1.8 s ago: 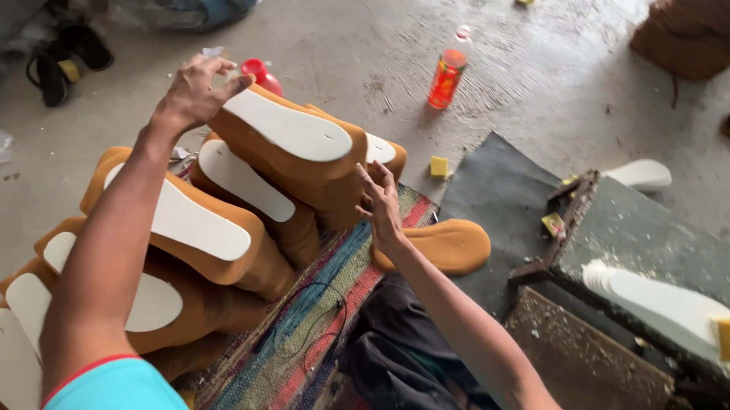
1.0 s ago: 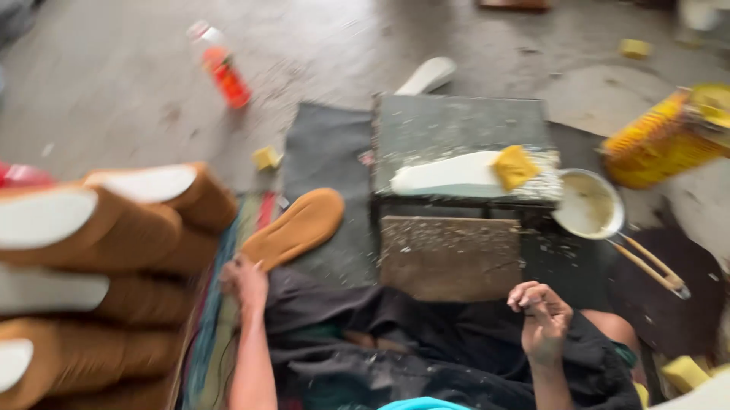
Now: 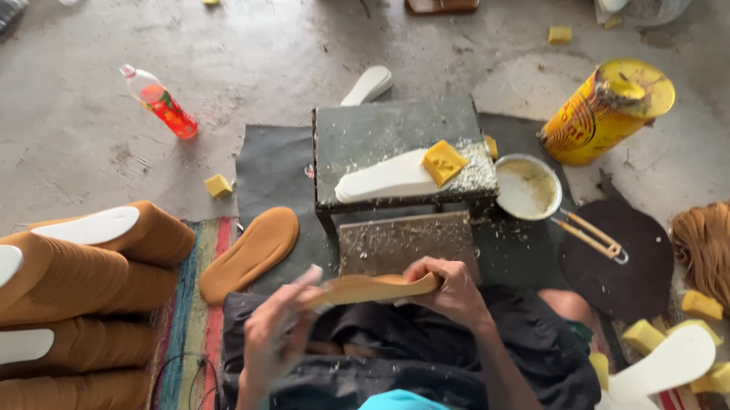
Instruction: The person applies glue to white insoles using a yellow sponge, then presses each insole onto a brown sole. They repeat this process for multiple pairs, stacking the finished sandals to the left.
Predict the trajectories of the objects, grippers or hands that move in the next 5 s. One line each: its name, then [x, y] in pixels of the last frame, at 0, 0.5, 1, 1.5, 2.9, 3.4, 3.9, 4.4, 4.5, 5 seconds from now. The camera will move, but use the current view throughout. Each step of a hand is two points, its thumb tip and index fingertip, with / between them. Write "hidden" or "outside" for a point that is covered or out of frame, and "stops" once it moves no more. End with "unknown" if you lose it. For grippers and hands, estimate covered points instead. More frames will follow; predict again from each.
brown sole: [371, 289] [415, 238] [397, 248] [402, 255] stops
black cloth: [422, 347] [422, 347] [422, 347] [422, 347] [409, 332] [399, 329] stops
left hand: [318, 315]/[327, 280] [349, 256]/[344, 238] [347, 256]/[340, 243] [358, 337]/[358, 316] [376, 341]/[381, 321] [366, 294]/[369, 277] [376, 295]/[375, 267] [372, 301]/[367, 278] [366, 301]/[361, 280] [351, 184]/[342, 165]
right hand: [410, 293]/[424, 254] [472, 228]/[475, 220] [445, 235]/[453, 226] [465, 304]/[481, 297] [461, 289]/[457, 283] [448, 272]/[459, 264] [432, 278]/[448, 249] [439, 273]/[451, 261] [440, 273]/[451, 269] [441, 161]/[455, 143]

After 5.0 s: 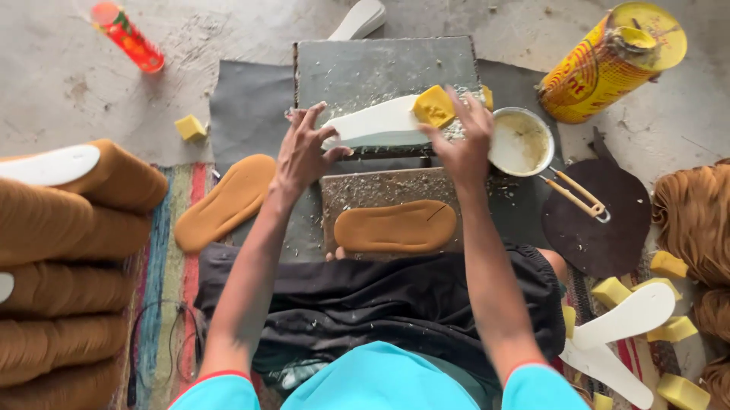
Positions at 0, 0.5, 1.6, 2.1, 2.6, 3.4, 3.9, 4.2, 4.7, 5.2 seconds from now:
yellow glue sponge: [435, 107] [532, 160] [373, 110] [360, 103] [386, 110] [428, 112] [531, 193] [531, 198] [533, 209] [491, 203]
black cloth: [376, 300] [376, 300] [376, 300] [376, 300] [376, 300] [376, 300] [391, 305] [391, 293] [402, 297] [388, 290]
left hand: [341, 148]/[332, 126] [343, 143]/[340, 113] [323, 145]/[335, 131] [321, 146]/[340, 132] [423, 97]/[449, 72] [322, 155]/[330, 137] [319, 283]/[312, 265] [320, 259]/[311, 250] [392, 281]/[388, 267] [344, 246]/[328, 228]
right hand: [439, 128]/[454, 108] [544, 163]/[545, 155] [399, 120]/[384, 104] [392, 103]/[374, 99] [368, 126]/[372, 106] [430, 143]/[427, 129] [537, 202]/[551, 186] [536, 210]/[549, 195] [546, 223]/[552, 210] [505, 214]/[503, 205]

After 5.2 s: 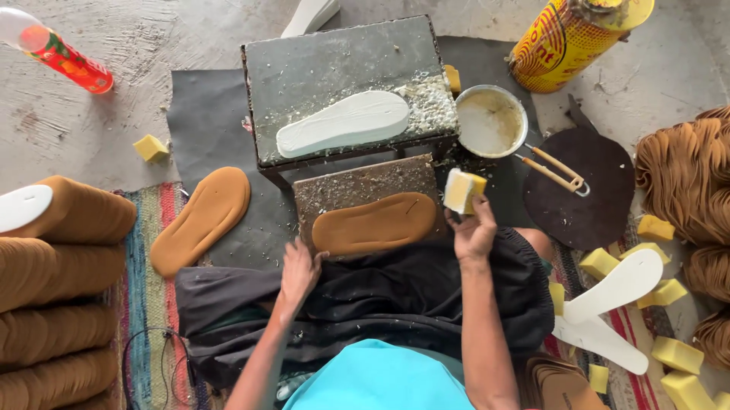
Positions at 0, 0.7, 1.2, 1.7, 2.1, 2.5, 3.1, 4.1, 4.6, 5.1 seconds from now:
yellow glue sponge: [464, 191] [451, 185] [451, 185] [461, 148] [426, 104] stops
white insole: [344, 123] [344, 123] [344, 123] [344, 123] [345, 125] [350, 113] [356, 249] [368, 212] stops
left hand: [324, 251]/[305, 235] [317, 235]/[292, 236] [324, 243]/[295, 239] [278, 152]/[281, 136] [284, 153]/[288, 145] [292, 142]/[292, 139] [292, 247]/[285, 229] [324, 218]/[306, 210] [327, 218]/[306, 206] [328, 213]/[308, 204]
right hand: [480, 201]/[478, 192] [461, 187]/[464, 183] [462, 186]/[466, 183] [470, 152]/[476, 142] [430, 132]/[447, 113] [437, 188]/[449, 178] [414, 223]/[416, 211] [410, 198]/[423, 190] [408, 223]/[389, 198] [402, 234]/[376, 201]

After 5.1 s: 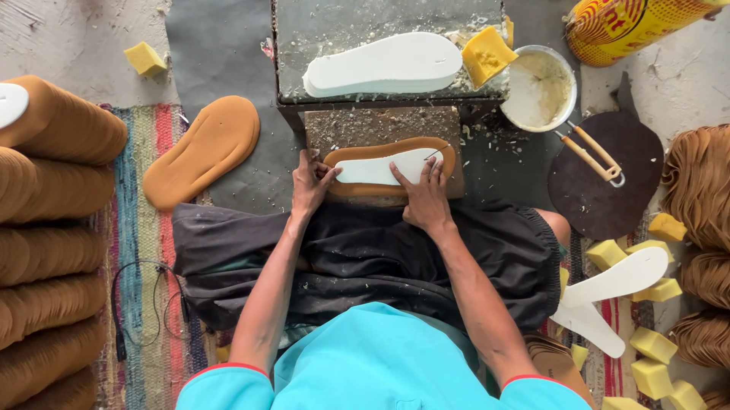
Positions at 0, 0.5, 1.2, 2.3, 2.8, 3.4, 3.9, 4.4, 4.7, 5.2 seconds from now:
brown sole: [203, 153] [203, 153] [195, 158] [175, 194] [339, 255] [399, 175] [385, 174] stops
left hand: [339, 167]/[319, 154] [306, 186]/[318, 161] [161, 190]/[149, 195] [221, 175]/[221, 155] [262, 243]/[255, 224] [322, 169]/[316, 161] [321, 175]/[314, 172] [311, 179]/[302, 174] [280, 184]/[282, 192] [318, 108]/[311, 87]
right hand: [413, 200]/[392, 162] [423, 206]/[413, 177] [482, 195]/[479, 190] [377, 231]/[392, 214] [399, 249]/[398, 232] [456, 155]/[463, 150] [430, 164]/[444, 164] [425, 207]/[436, 204] [377, 289]/[377, 287] [481, 100]/[498, 103]

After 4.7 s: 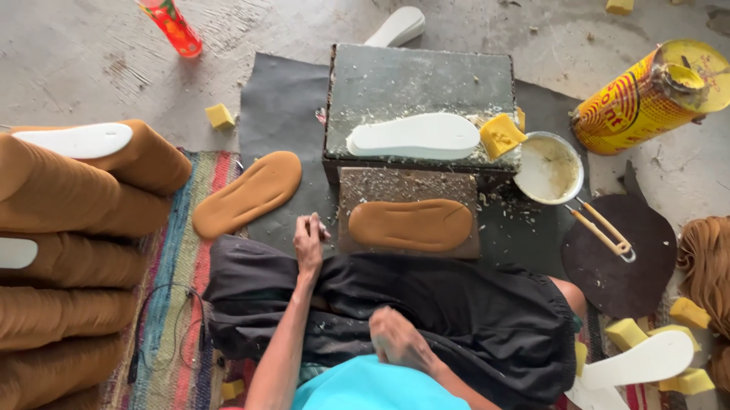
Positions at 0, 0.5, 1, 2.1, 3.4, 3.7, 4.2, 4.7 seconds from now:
yellow glue sponge: [502, 134] [502, 134] [533, 136] [559, 161] [504, 101] [410, 130] [403, 115] [530, 116]
left hand: [317, 217]/[317, 225] [363, 150]/[361, 132] [362, 144]/[368, 136] [359, 145]/[369, 136] [387, 115]/[388, 111] [451, 106]/[494, 77] [355, 142]/[367, 124] [362, 139]/[364, 131]
right hand: [399, 317]/[400, 313] [503, 154]/[517, 156] [520, 155]/[537, 143] [555, 172]/[565, 154] [482, 110]/[481, 92] [394, 141]/[403, 118] [421, 138]/[429, 112] [516, 128]/[539, 117]

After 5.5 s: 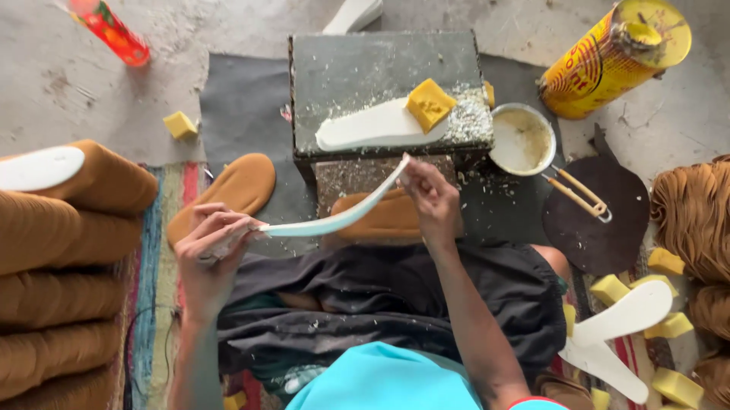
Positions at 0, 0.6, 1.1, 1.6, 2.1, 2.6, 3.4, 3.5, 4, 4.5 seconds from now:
white insole: [342, 218] [405, 202] [394, 205] [396, 205] [400, 205] [400, 215] stops
black cloth: [382, 296] [382, 296] [382, 296] [382, 296] [382, 296] [382, 296] [396, 312] [396, 311] [389, 324] [391, 349]
left hand: [258, 235]/[259, 223] [346, 204]/[326, 177] [348, 207]/[332, 194] [351, 208]/[335, 197] [356, 216]/[355, 192] [299, 289]/[282, 271] [257, 298]/[241, 290] [267, 279]/[255, 268] [269, 288]/[256, 276] [275, 322]/[258, 306]
right hand: [405, 182]/[409, 160] [464, 187]/[471, 191] [435, 199]/[444, 201] [435, 225]/[423, 198] [430, 234]/[410, 203] [457, 233]/[461, 225] [444, 257]/[451, 252] [443, 262]/[450, 256] [458, 267]/[470, 265] [471, 286]/[485, 286]

